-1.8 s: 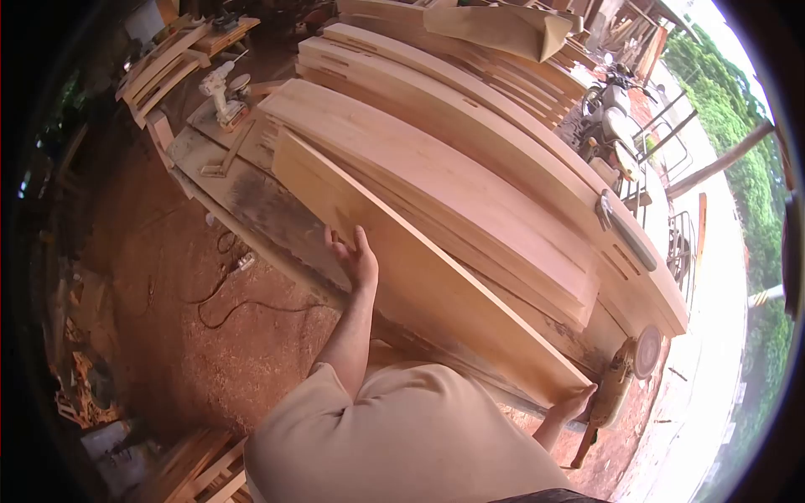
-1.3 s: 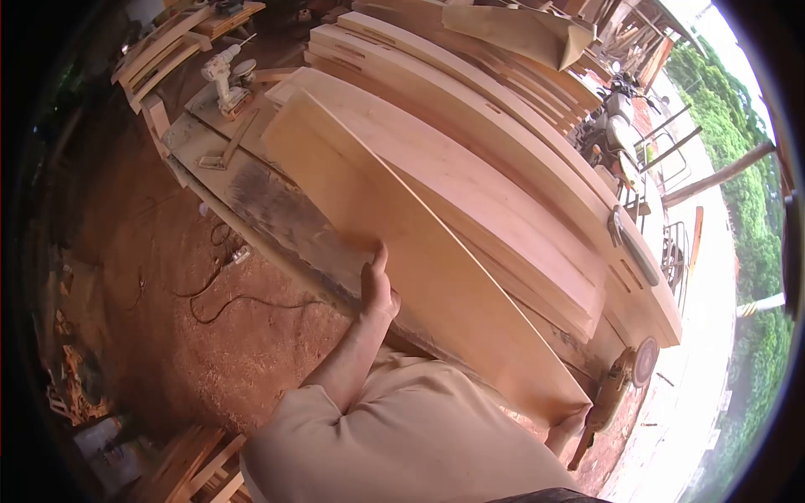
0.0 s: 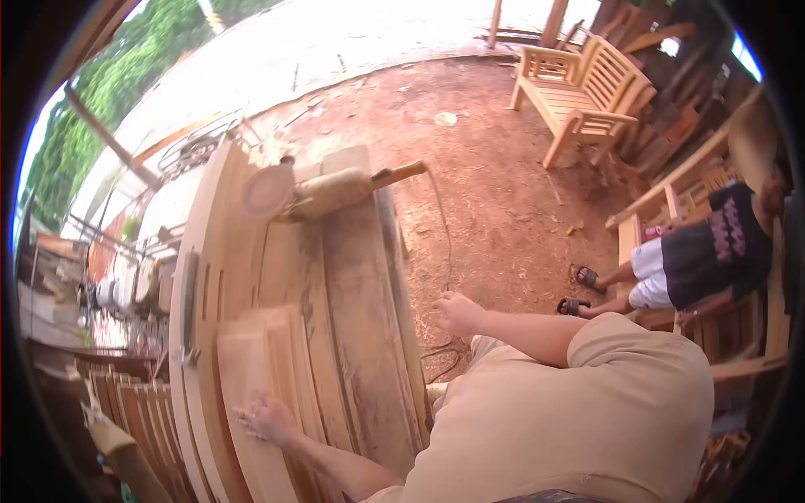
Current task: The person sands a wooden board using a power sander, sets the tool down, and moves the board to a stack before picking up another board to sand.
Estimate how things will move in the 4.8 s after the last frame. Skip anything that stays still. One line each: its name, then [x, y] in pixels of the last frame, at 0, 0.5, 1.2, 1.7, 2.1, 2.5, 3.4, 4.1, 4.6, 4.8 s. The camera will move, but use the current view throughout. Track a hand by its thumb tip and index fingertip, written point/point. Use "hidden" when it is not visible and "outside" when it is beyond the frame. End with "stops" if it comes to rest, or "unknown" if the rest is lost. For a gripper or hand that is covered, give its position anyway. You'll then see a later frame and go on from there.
left hand: [258, 383]/[251, 397] [258, 192]/[232, 208] [229, 204]/[227, 225] [290, 163]/[290, 171] [266, 205]/[263, 219] [340, 177]/[329, 188] [377, 189]/[366, 195] [384, 191]/[372, 194] [383, 192]/[370, 194] [391, 190]/[377, 192]
right hand: [438, 321]/[431, 304] [575, 295]/[574, 305] [566, 304]/[565, 307] [531, 298]/[531, 302] [535, 305]/[533, 310] [521, 293]/[522, 301] [526, 336]/[525, 344] [514, 330]/[514, 336] stops

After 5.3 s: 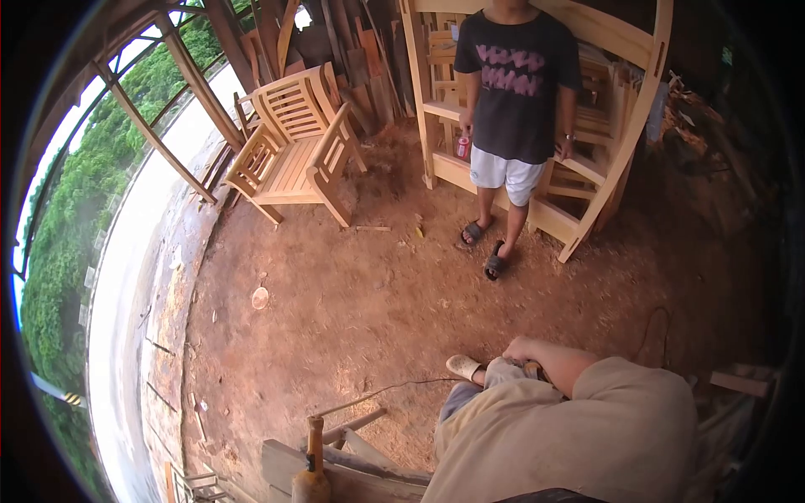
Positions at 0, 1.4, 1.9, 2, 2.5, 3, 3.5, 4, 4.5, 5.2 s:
right hand: [506, 352]/[507, 352] [487, 352]/[493, 350] [498, 346]/[504, 348] stops

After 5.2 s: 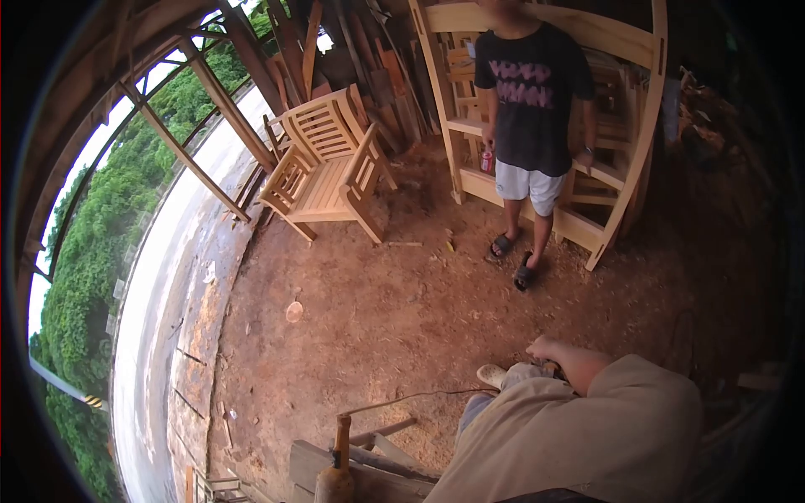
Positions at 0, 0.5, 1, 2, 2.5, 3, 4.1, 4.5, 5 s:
left hand: [343, 469]/[340, 470] [342, 470]/[339, 472] [343, 472]/[340, 473] [391, 398]/[381, 398] [460, 406]/[453, 407] [472, 354]/[468, 357] [679, 239]/[672, 242] [701, 235]/[694, 236] [672, 222]/[662, 226]
right hand: [525, 350]/[533, 353] [525, 349]/[533, 352] [525, 351]/[531, 353] [543, 340]/[550, 345] [623, 362]/[623, 366] [653, 317]/[651, 323] unknown

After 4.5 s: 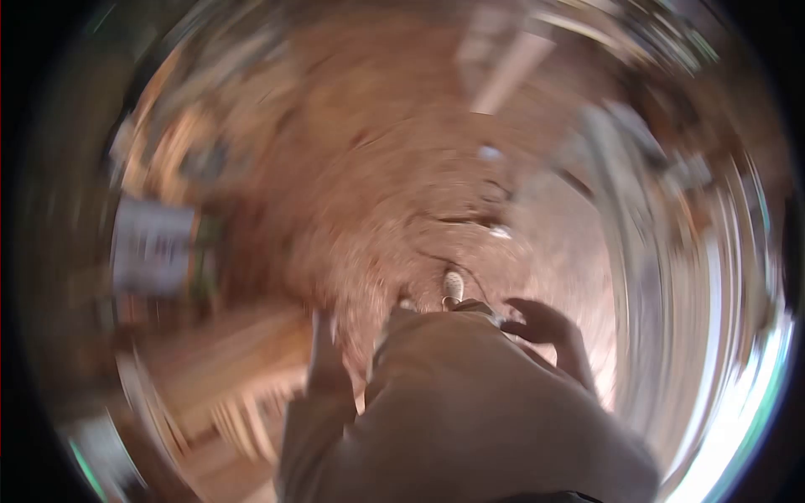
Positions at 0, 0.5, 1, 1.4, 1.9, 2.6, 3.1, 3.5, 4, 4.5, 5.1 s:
reddish wooden board: [220, 352] [220, 352] [220, 352] [220, 352] [218, 332] [262, 366] [360, 407] [447, 438] [516, 449] [544, 448] [601, 483]
left hand: [344, 296]/[344, 303] [346, 372]/[351, 380] [394, 398]/[401, 396] [393, 408]/[397, 401] [427, 321]/[432, 311] [392, 359]/[396, 348] [393, 405]/[395, 417] [474, 434]/[477, 442] [510, 438]/[518, 438] [540, 435]/[542, 434] [600, 478]/[600, 478]
right hand: [500, 320]/[504, 301] [417, 232]/[408, 216] [288, 358]/[277, 350] [158, 375]/[158, 373] [142, 364]/[146, 361] [227, 417]/[231, 407] outside outside outside [565, 502]/[574, 497] outside

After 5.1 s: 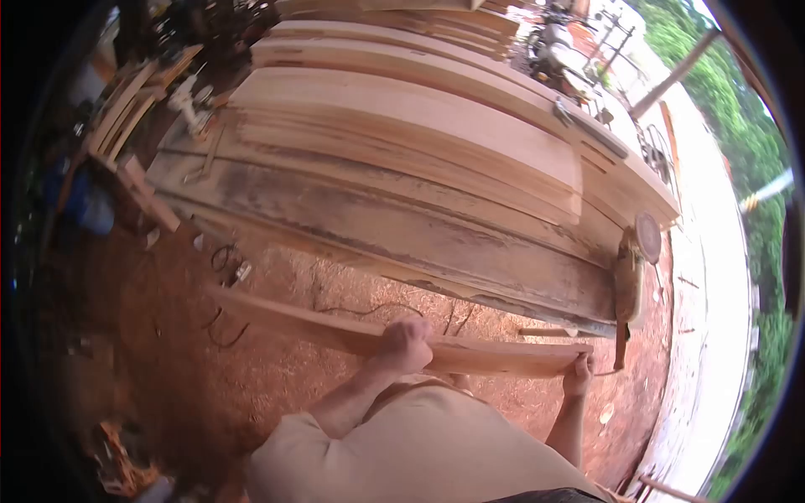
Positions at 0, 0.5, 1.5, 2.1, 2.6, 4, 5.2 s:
reddish wooden board: [409, 346] [423, 273] [402, 230] stops
left hand: [421, 335]/[426, 333] [528, 288]/[526, 289] [400, 416]/[397, 418] [368, 417]/[371, 420] [374, 429]/[373, 428] [379, 455]/[382, 452] [389, 345]/[392, 348]
right hand: [580, 351]/[569, 345] [579, 312]/[562, 314] [527, 241]/[537, 223] [491, 230]/[509, 222] [495, 230]/[509, 224] [492, 232]/[510, 224] [502, 271]/[511, 234]

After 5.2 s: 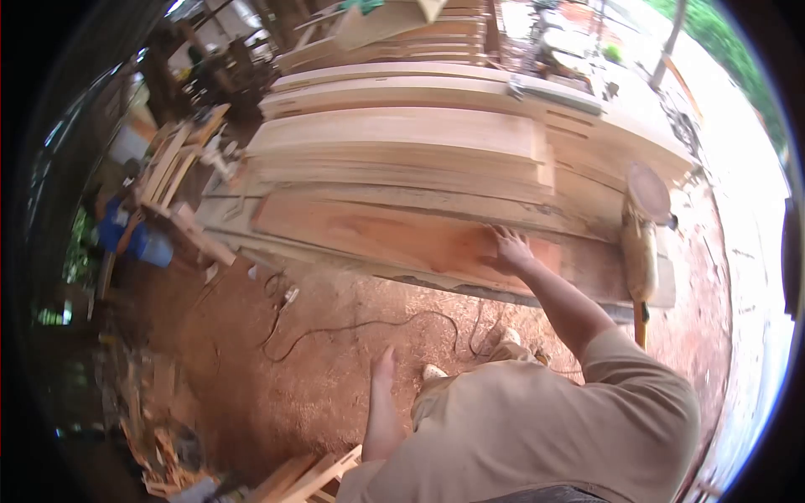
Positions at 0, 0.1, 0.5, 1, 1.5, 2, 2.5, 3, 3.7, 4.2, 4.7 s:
reddish wooden board: [402, 236] [402, 236] [396, 235] [420, 245] [427, 249] stops
yellow power disc sander: [639, 255] [639, 255] [639, 255] [639, 255] [639, 259] [624, 264] [607, 275] [568, 284] [489, 274] [373, 247] [495, 270]
left hand: [391, 340]/[396, 344] [415, 311]/[419, 314] [471, 276]/[482, 286] [553, 272]/[539, 277] [510, 247]/[485, 243] [568, 198]/[558, 183] [642, 206]/[630, 209] [526, 308]/[508, 301] [440, 278]/[433, 276] [332, 248]/[326, 247] [441, 251]/[436, 250]
right hand: [480, 258]/[487, 221] [480, 247]/[487, 222] [486, 241]/[492, 227] [562, 259]/[567, 239] [625, 328]/[644, 315] [618, 335]/[623, 332] [628, 327]/[635, 319] [605, 359]/[600, 344] [551, 341]/[547, 328] [412, 272]/[423, 287] [533, 323]/[527, 330]

